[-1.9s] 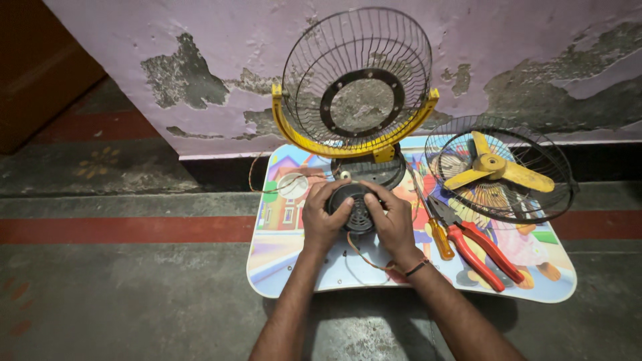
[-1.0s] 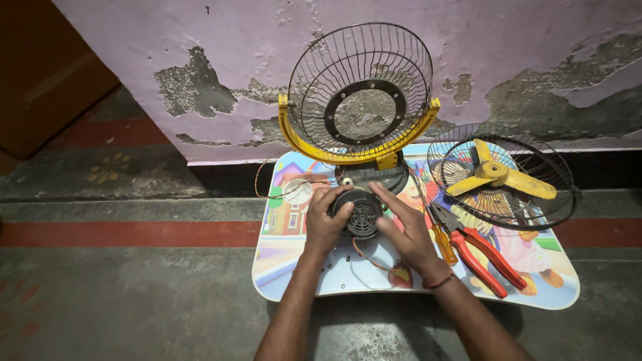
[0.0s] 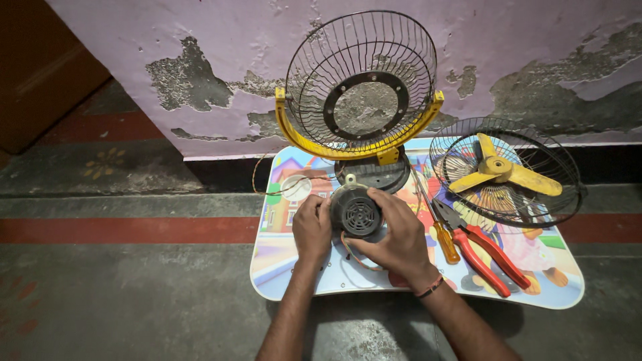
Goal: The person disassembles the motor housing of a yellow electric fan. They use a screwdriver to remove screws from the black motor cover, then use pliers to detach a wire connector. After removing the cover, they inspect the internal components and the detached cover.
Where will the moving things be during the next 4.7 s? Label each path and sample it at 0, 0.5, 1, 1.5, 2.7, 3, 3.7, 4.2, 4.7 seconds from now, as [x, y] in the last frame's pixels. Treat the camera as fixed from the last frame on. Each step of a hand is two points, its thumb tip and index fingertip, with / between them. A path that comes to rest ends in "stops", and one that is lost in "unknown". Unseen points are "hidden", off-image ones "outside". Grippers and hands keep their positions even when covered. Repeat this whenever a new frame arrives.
black vented motor cover: [357, 213] [360, 214] [358, 213] [361, 212] [359, 210] [359, 210] [359, 214] [364, 213] [390, 218]
right hand: [349, 240]/[370, 191] [348, 238]/[374, 194] [345, 232]/[379, 196] [345, 229]/[383, 199] [354, 239]/[367, 189] [365, 240]/[362, 187] [352, 244]/[364, 185] [352, 243]/[372, 187] [374, 247]/[412, 194]

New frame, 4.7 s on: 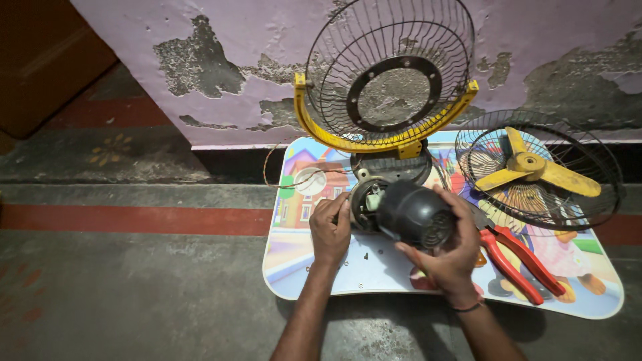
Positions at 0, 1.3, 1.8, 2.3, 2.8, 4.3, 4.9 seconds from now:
black vented motor cover: [416, 217] [392, 215] [388, 212] stops
fan motor body with wires: [370, 204] [366, 200] [368, 199] [368, 198] [368, 197] [367, 198] [364, 191]
right hand: [397, 248]/[442, 192] [377, 248]/[407, 186] [371, 240]/[399, 183] [371, 238]/[397, 181] [370, 231]/[405, 183] [370, 234]/[400, 182] [374, 235]/[398, 179]

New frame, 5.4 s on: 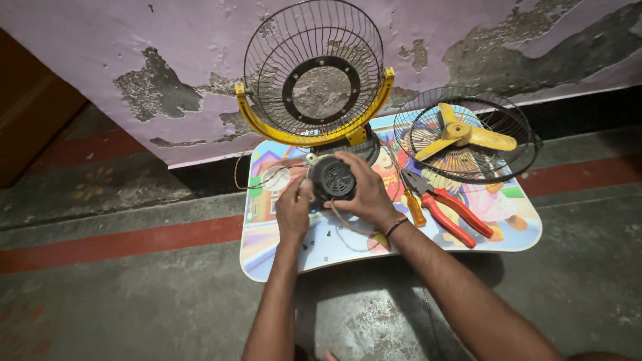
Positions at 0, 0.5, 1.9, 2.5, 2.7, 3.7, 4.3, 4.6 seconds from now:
black vented motor cover: [334, 179] [334, 177] [332, 184] [334, 181] [336, 180] [335, 186] [349, 183] [351, 181]
fan motor body with wires: [324, 175] [329, 174] [327, 178] [328, 176] [328, 175] [330, 175] [338, 178] [341, 176]
left hand: [312, 183]/[303, 171] [351, 199]/[323, 156] [347, 203]/[319, 159] [343, 203]/[319, 160] [346, 204]/[318, 161] [350, 210]/[319, 167] [360, 206]/[329, 165] [362, 203]/[328, 160]
right hand: [331, 205]/[338, 155] [352, 197]/[346, 152] [345, 183]/[342, 176] [346, 181]/[346, 170] [361, 160]/[360, 153] [349, 164]/[350, 155] [351, 189]/[355, 177] [355, 185]/[354, 180]

